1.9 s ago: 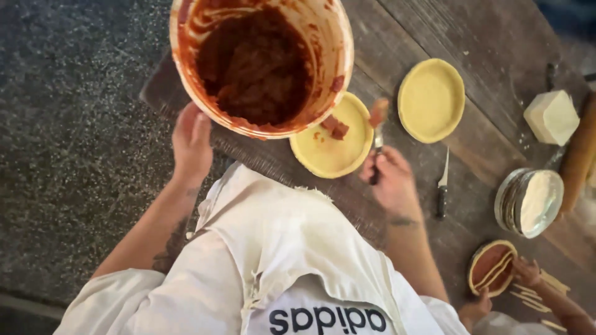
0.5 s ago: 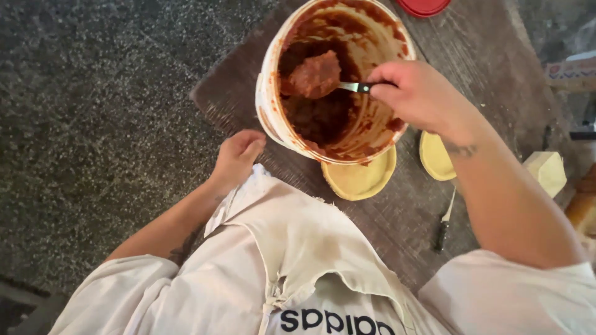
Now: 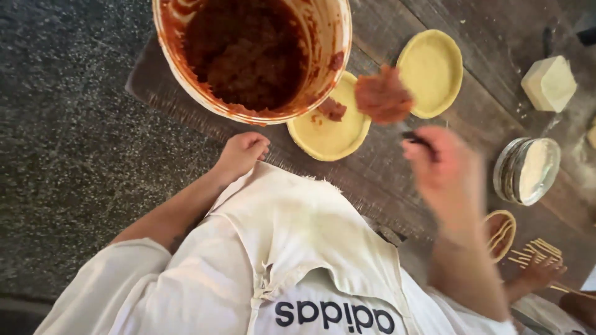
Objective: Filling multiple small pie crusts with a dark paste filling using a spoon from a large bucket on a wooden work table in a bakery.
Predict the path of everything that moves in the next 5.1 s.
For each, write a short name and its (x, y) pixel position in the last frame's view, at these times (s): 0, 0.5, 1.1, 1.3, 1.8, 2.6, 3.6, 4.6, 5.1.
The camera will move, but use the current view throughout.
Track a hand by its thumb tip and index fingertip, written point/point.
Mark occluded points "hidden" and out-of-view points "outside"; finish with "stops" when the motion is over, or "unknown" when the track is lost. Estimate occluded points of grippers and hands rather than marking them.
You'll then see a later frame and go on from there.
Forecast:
black-handled metal spoon: (400, 126) (357, 134) (365, 143) (362, 145) (357, 141) (357, 120) (344, 134) (382, 160) (367, 137)
small pie crust in a tin: (329, 118) (337, 114) (346, 128) (350, 125) (350, 121) (344, 119) (346, 119) (358, 139) (357, 138)
left hand: (263, 143)/(268, 145) (287, 125)/(288, 130) (299, 129)/(300, 135) (301, 123)/(302, 127) (305, 120)/(306, 123) (308, 120)/(303, 123) (308, 125)/(307, 127) (312, 134)/(314, 137) (322, 134)/(316, 137)
right hand: (402, 141)/(404, 139) (363, 146)/(366, 144) (374, 150)/(373, 148) (371, 150)/(370, 146) (361, 147)/(354, 144) (367, 130)/(363, 124) (355, 139)/(351, 130) (386, 164)/(384, 156) (371, 150)/(370, 140)

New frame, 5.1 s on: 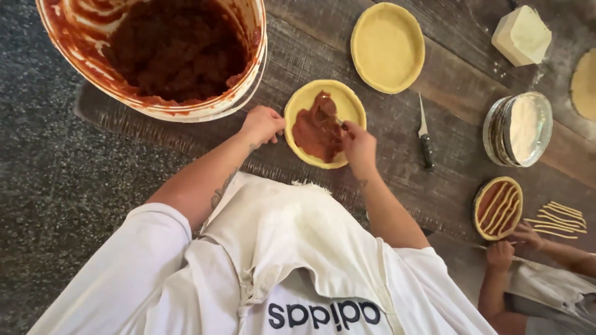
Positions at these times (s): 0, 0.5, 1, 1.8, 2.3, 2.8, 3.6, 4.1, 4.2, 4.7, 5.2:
black-handled metal spoon: (337, 121) (341, 118) (321, 131) (356, 146) (362, 120) (176, 10) outside (332, 129) (341, 132) (351, 153) (366, 152)
left hand: (286, 124)/(282, 129) (286, 125)/(281, 131) (288, 123)/(283, 130) (287, 121)/(282, 127) (271, 125)/(272, 132) (162, 159)/(170, 163) (107, 207)/(105, 218) (131, 163)/(129, 171) (148, 174)/(141, 180) (262, 134)/(260, 140) (291, 153)/(290, 158)
right hand: (344, 134)/(341, 124) (343, 125)/(342, 117) (333, 137)/(329, 128) (366, 159)/(364, 151) (362, 146)/(362, 130) (220, 8)/(209, 12) (208, 9)/outside (338, 147)/(342, 137) (338, 151)/(342, 141) (355, 164)/(352, 162) (370, 165)/(365, 160)

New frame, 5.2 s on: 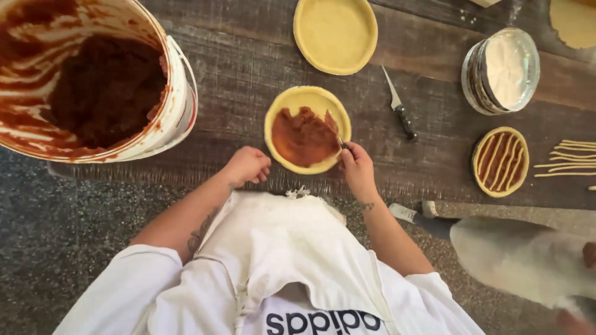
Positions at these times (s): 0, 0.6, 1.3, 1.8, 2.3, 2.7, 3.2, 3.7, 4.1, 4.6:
black-handled metal spoon: (339, 139) (328, 129) (337, 118) (315, 122) (313, 153) (315, 121) (350, 157) (357, 158) (354, 145) (338, 144)
small pie crust in a tin: (307, 129) (319, 129) (319, 131) (319, 131) (319, 132) (318, 131) (322, 138) stops
left hand: (268, 157)/(269, 161) (275, 128)/(276, 133) (278, 128)/(276, 135) (277, 128)/(277, 134) (277, 127)/(276, 133) (278, 127)/(276, 134) (283, 150)/(278, 164) (285, 135)/(285, 137) (285, 137)/(285, 140) (280, 125)/(283, 130)
right hand: (346, 150)/(341, 147) (330, 142)/(332, 136) (339, 129)/(342, 123) (324, 133)/(324, 124) (323, 158)/(321, 149) (321, 132)/(322, 125) (354, 169)/(356, 162) (354, 167)/(358, 161) (351, 156)/(356, 149) (342, 158)/(342, 155)

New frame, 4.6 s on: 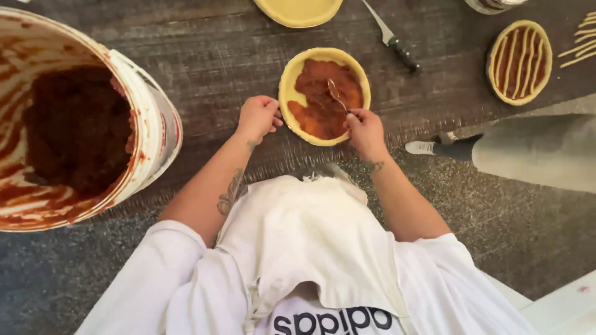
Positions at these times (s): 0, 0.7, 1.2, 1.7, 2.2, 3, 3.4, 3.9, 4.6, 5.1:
black-handled metal spoon: (341, 101) (336, 79) (350, 77) (325, 125) (324, 98) (328, 124) (344, 110) (315, 117) (302, 96) (313, 133)
small pie crust in a tin: (324, 96) (323, 94) (323, 92) (324, 94) (322, 92) (322, 91) (314, 97) (303, 103) (299, 104) (304, 103)
left hand: (275, 102)/(279, 106) (279, 106)/(280, 108) (280, 107)/(280, 110) (281, 106)/(281, 109) (278, 107)/(281, 109) (279, 106)/(281, 109) (273, 120)/(274, 123) (253, 113)/(256, 114) (258, 116)/(259, 117) (259, 115)/(261, 118)
right hand: (350, 115)/(349, 112) (343, 91)/(344, 85) (351, 91)/(352, 85) (336, 128)/(331, 120) (334, 110)/(334, 104) (343, 128)/(337, 119) (351, 126)/(351, 118) (328, 130)/(328, 125) (313, 103)/(310, 94) (324, 137)/(320, 129)

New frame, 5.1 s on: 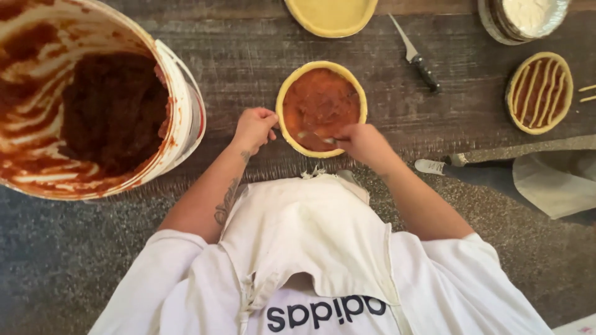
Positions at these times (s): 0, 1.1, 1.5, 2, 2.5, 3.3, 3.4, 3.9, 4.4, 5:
black-handled metal spoon: (326, 140) (358, 123) (370, 132) (355, 144) (344, 137) (368, 110) (354, 107) (355, 123) (370, 126) (338, 144)
small pie crust in a tin: (321, 109) (377, 124) (377, 124) (362, 120) (359, 119) (350, 120) (350, 118) (347, 120) stops
left hand: (275, 117)/(277, 120) (288, 135)/(288, 140) (294, 109)/(294, 111) (300, 116)/(302, 116) stops
right hand: (337, 144)/(333, 136) (367, 136)/(367, 127) (378, 146)/(382, 136) (367, 156)/(365, 146) (354, 147)/(353, 138) (372, 121)/(372, 112) (358, 121)/(358, 112) (366, 135)/(363, 126) (371, 144)/(371, 137) (350, 156)/(348, 147)

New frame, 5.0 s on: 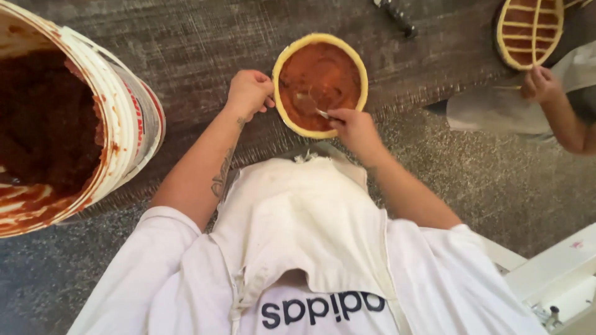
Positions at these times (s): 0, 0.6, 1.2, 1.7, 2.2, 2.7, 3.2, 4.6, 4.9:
black-handled metal spoon: (319, 111) (340, 136) (378, 78) (410, 3) (476, 12) (450, 9) (440, 45) (378, 9) (173, 0)
small pie crust in a tin: (319, 86) (318, 85) (319, 89) (354, 53) (397, 20) stops
small pie crust in a tin: outside outside outside outside outside outside (279, 41) (222, 79) (185, 113)
black-handled knife: (389, 8) (389, 8) (389, 8) outside outside outside outside hidden hidden
left hand: (269, 88)/(273, 91) (268, 87)/(272, 89) (267, 98)/(266, 101) (318, 64)/(312, 60) outside (330, 33)/(293, 14) (298, 103)/(266, 82) (263, 120)/(236, 109) (198, 163)/(200, 177)
right hand: (334, 122)/(330, 112) (355, 149)/(351, 138) (381, 90)/(382, 87) (414, 22)/(423, 15) (467, 24)/(472, 28) (452, 23)/(461, 17) (449, 56)/(450, 43) (387, 32)/(383, 25) (212, 3)/outside

